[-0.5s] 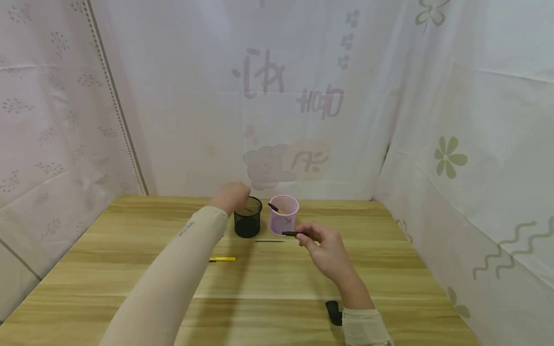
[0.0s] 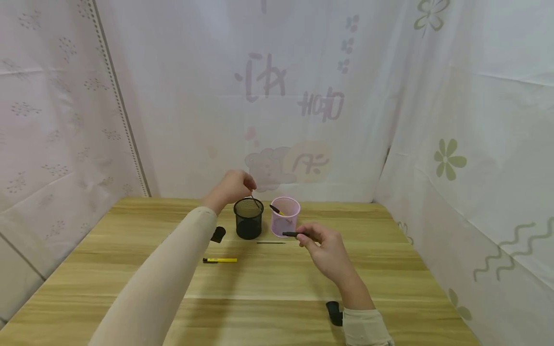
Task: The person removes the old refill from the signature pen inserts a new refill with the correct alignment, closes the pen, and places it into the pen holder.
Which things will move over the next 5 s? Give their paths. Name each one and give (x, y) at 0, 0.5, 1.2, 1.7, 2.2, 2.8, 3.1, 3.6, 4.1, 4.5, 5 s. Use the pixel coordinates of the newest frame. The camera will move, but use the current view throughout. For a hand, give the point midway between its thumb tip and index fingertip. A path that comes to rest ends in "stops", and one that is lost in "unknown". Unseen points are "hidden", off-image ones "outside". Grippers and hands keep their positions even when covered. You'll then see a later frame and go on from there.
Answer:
thin pen refill: (256, 203) (257, 194) (257, 215) (259, 222) (261, 229) (263, 230) (263, 230) (271, 232) stops
left hand: (261, 191) (268, 184) (269, 216) (265, 228) (267, 230) (271, 232) (272, 232) (277, 233) stops

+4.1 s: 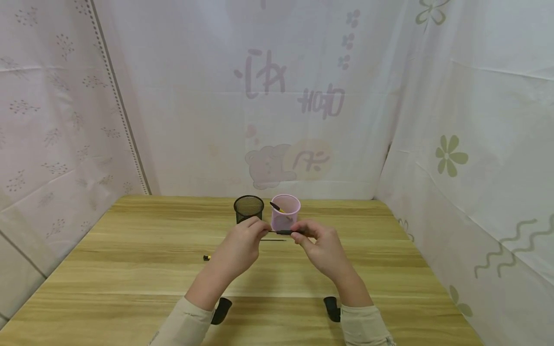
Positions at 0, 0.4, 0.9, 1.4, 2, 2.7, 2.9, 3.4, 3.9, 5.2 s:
yellow pen barrel: (208, 258) (208, 258) (208, 258) (208, 258) (208, 258) (208, 258) (208, 258) (208, 258) hidden (227, 260)
left hand: (278, 232) (278, 232) (278, 231) (276, 231) (280, 229) (272, 231) (272, 233) (272, 235) (273, 233) (234, 261)

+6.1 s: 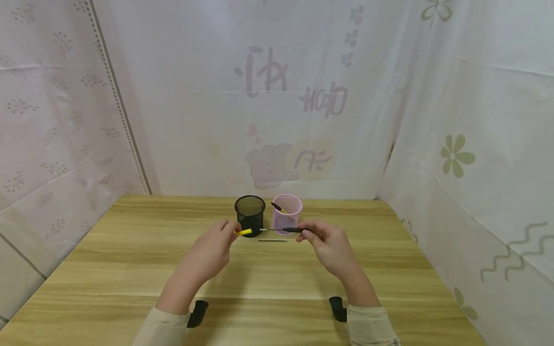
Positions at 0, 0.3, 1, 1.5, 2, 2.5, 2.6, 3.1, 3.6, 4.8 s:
black pen grip section: (295, 230) (296, 229) (294, 230) (290, 233) (287, 233) stops
yellow pen barrel: (242, 233) (245, 230) (250, 231) (255, 232) (258, 234) stops
left hand: (248, 236) (250, 232) (257, 232) (264, 233) (267, 235) stops
right hand: (309, 232) (310, 231) (308, 231) (304, 233) (302, 235) (301, 235) (301, 235) (300, 235) (299, 232) (299, 238)

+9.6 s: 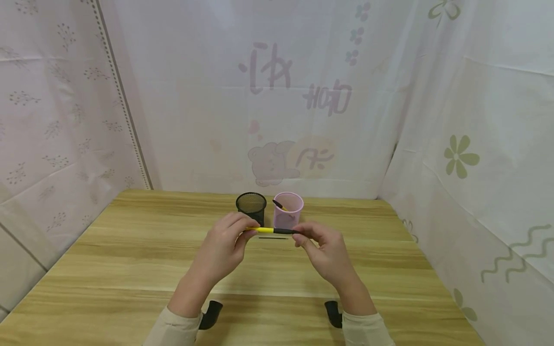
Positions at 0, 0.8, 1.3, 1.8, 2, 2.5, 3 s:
yellow pen barrel: (261, 230) (262, 230) (261, 230) (269, 235) (270, 235) (272, 236) hidden

